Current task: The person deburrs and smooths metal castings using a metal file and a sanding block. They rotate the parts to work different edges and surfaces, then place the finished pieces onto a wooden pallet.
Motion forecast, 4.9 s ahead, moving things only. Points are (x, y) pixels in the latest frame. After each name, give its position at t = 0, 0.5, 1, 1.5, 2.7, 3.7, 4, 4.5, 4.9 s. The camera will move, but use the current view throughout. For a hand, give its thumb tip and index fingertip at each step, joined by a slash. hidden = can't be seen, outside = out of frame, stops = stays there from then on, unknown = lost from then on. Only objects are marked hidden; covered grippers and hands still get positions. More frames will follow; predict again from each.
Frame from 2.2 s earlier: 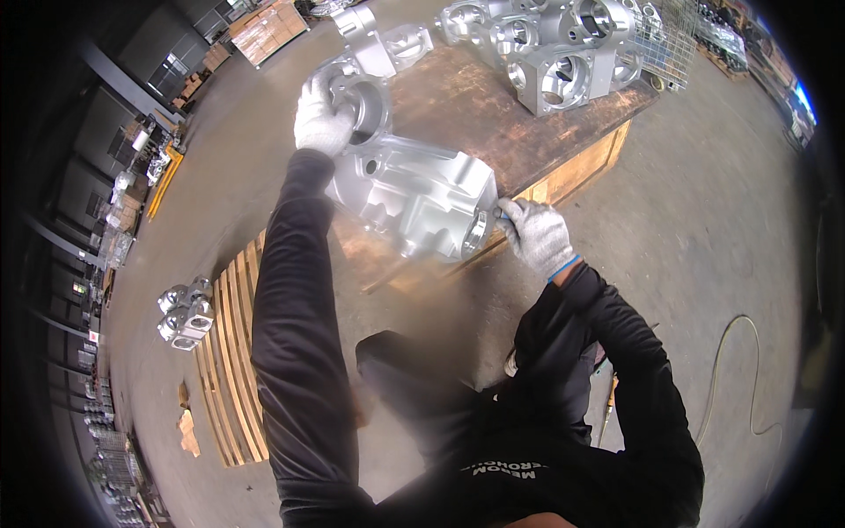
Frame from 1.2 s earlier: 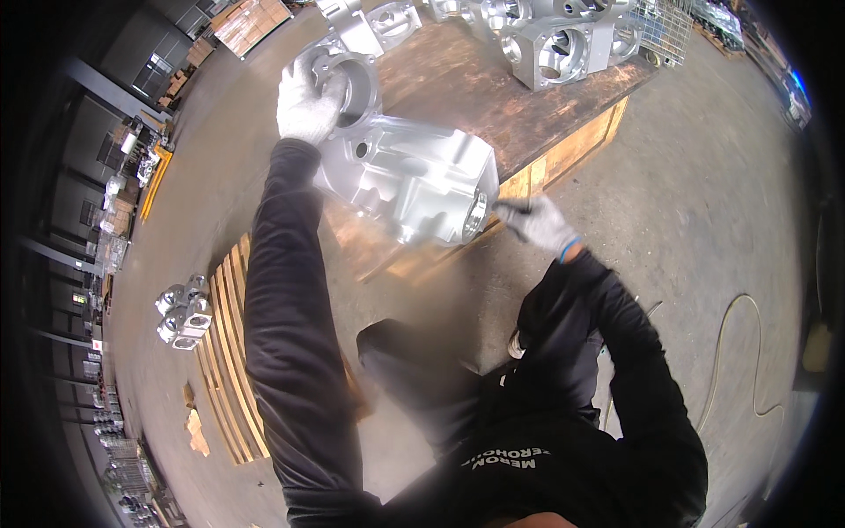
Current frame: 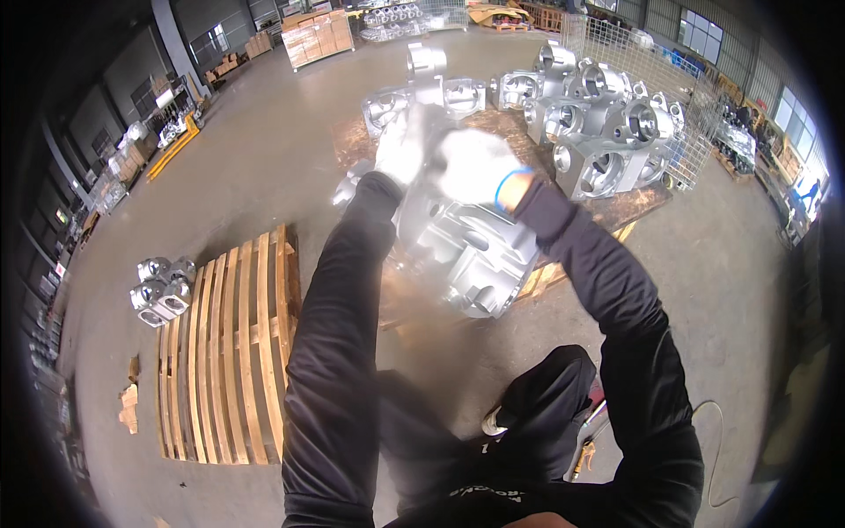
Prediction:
large silver metal casting: (442, 224) (440, 225) (440, 214) (423, 236) (421, 242) (424, 241) (421, 239) (447, 264) (467, 265)
small blue-handled deburring tool: hidden (483, 149) hidden hidden (491, 295) (477, 323) (474, 335) (460, 322) (458, 318)
left hand: (415, 107)/(424, 111) (424, 115)/(437, 115) (425, 134)/(417, 114) (410, 138)/(401, 116) (428, 138)/(415, 114) (473, 251)/(460, 263) (466, 247)/(452, 261) (482, 292)/(485, 294) (474, 344)/(480, 310)
right hand: (444, 177)/(450, 174) (476, 156)/(474, 152) (505, 204)/(508, 197) (474, 273)/(472, 262) (491, 296)/(489, 276) (479, 330)/(477, 318) (477, 345)/(479, 334) (455, 325)/(455, 318) (453, 317)/(447, 314)

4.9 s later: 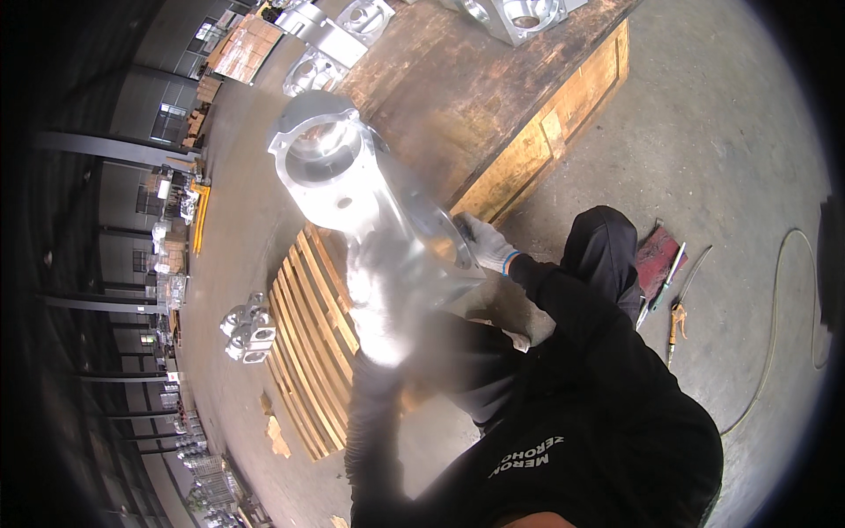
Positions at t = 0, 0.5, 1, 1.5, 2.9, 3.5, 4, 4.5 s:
large silver metal casting: (367, 205) (365, 206) (363, 207) (364, 204) (389, 137) stops
small blue-handled deburring tool: (461, 227) (459, 226) (468, 241) (484, 275) (538, 165) (522, 169) (518, 188) (513, 215)
left hand: (420, 276)/(406, 240) (463, 272)/(421, 229) (463, 272)/(422, 229) (463, 268)/(422, 230) (495, 103)/(473, 93) (488, 87)/(474, 97) stops
right hand: (452, 231)/(451, 228) (454, 234)/(454, 229) (452, 259)/(459, 239) (480, 279)/(482, 269) (529, 167)/(534, 162) (521, 175)/(520, 159) (516, 194)/(519, 180) (509, 222)/(516, 211)

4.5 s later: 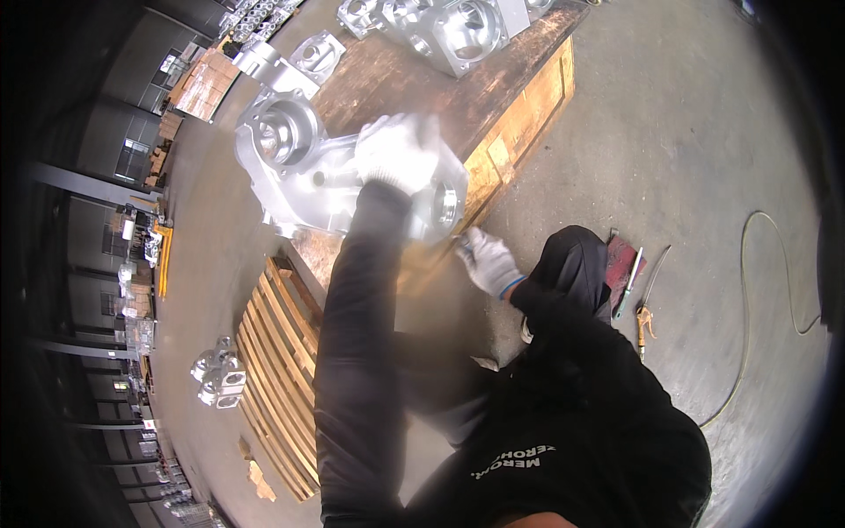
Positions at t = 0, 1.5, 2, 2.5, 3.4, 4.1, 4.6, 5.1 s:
large silver metal casting: (337, 178) (320, 187) (336, 176) (347, 175) stops
dark red sandpaper sheet: (622, 268) (622, 268) (652, 210) (510, 268) (428, 306) (434, 297) (426, 308) (417, 315)
left hand: (430, 117)/(417, 131) (404, 125)/(397, 126) (471, 135)/(451, 111) (483, 299)/(460, 276) (423, 313)/(415, 296) (425, 309)/(420, 292) (403, 302)/(411, 290) (398, 325)/(406, 297)
right hand: (460, 251)/(466, 240) (595, 307)/(607, 285) (664, 225)/(661, 218) (554, 254)/(540, 239) (449, 287)/(447, 270) (455, 290)/(448, 284) (444, 298)/(437, 285) (442, 295)/(431, 282)

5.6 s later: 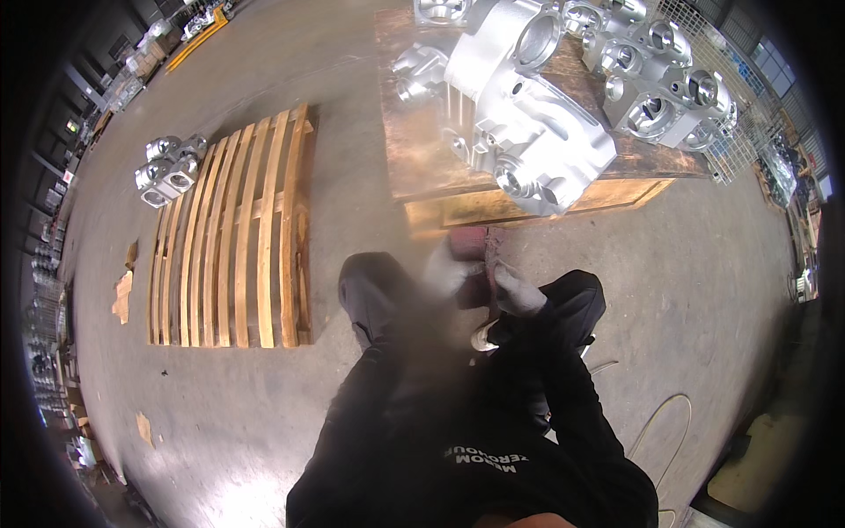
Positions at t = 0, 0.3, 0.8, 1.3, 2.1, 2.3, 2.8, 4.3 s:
dark red sandpaper sheet: (475, 261) (481, 262) (464, 256) (607, 247) (550, 213) (565, 205) (547, 213) (532, 52)
left hand: (492, 266)/(498, 237) (489, 266)/(485, 235) (472, 244)/(479, 250) (503, 171)/(510, 168) (598, 144)/(582, 136) (592, 150)/(581, 140) (594, 149)/(581, 141) outside/(537, 1)
right hand: (494, 270)/(468, 267) (487, 265)/(479, 252) (464, 293)/(479, 238) (603, 264)/(608, 246) (551, 224)/(548, 205) (554, 230)/(552, 200) (548, 224)/(544, 196) (534, 81)/(530, 65)

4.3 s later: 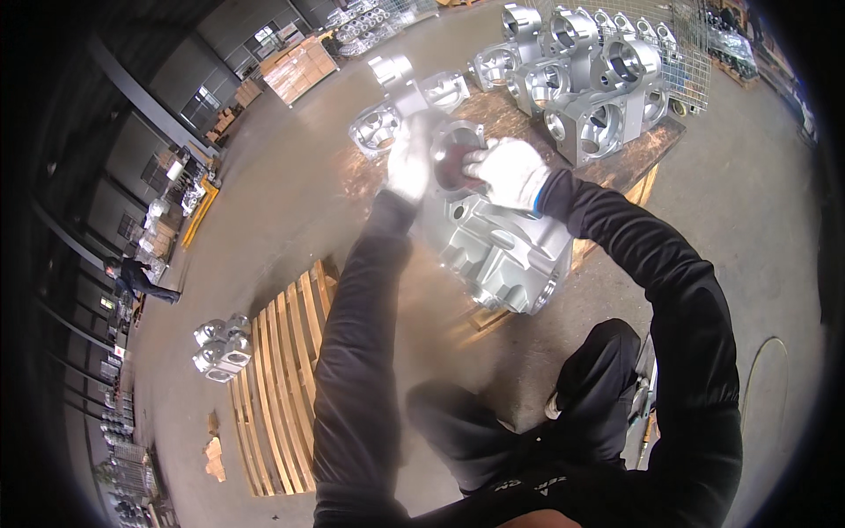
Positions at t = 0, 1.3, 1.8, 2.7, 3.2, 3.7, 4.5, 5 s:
large silver metal casting: (478, 222) (474, 218) (465, 220) (446, 225) (445, 215) (439, 224) (445, 222) (434, 221)
dark red sandpaper sheet: (458, 165) (503, 173) (587, 242) (444, 324) (436, 302) (429, 284) (411, 288) (417, 289)
left hand: (419, 120)/(432, 115) (443, 139)/(447, 120) (448, 131)/(415, 104) (439, 141)/(447, 121) (424, 149)/(434, 138) (381, 247)/(373, 232) (369, 265)/(373, 254) (364, 290)/(345, 277)
right hand: (474, 193)/(464, 177) (516, 181)/(504, 168) (607, 257)/(588, 234) (449, 348)/(440, 323) (422, 330)/(407, 305) (446, 306)/(435, 293) (413, 288)/(408, 285) (415, 295)/(408, 276)

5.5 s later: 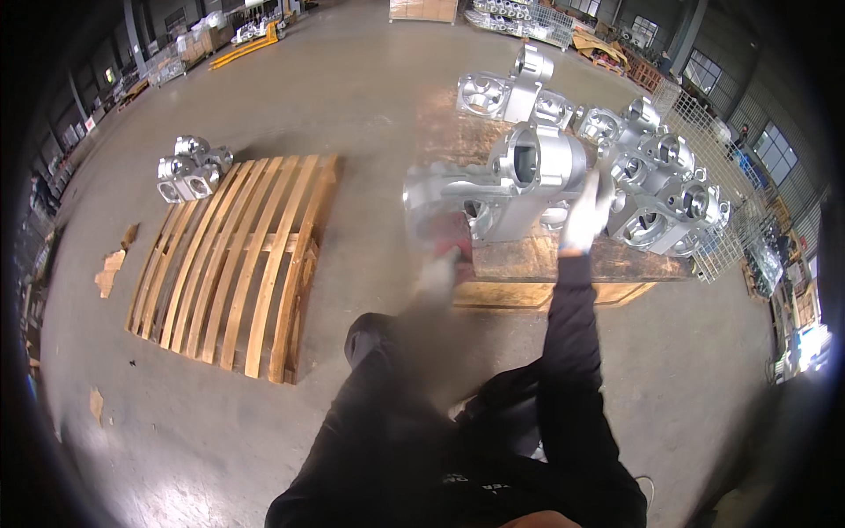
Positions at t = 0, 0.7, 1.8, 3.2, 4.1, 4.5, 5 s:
large silver metal casting: (512, 191) (514, 206) (512, 206) (521, 210) (523, 210) (508, 207) (508, 207)
dark red sandpaper sheet: (449, 240) (462, 226) (438, 208) (551, 242) (537, 240) (554, 256) (556, 250)
left hand: (457, 246)/(459, 244) (457, 241)/(459, 232) (446, 208)/(450, 209) (569, 198)/(552, 188) (568, 195)/(558, 187) (546, 266)/(542, 255) (561, 243)/(562, 239)
right hand: (582, 174)/(588, 171) (588, 168)/(580, 170) (533, 256)/(544, 252) (549, 242)/(550, 246) (535, 238)/(538, 231) (561, 264)/(555, 254) (601, 207)/(620, 200)

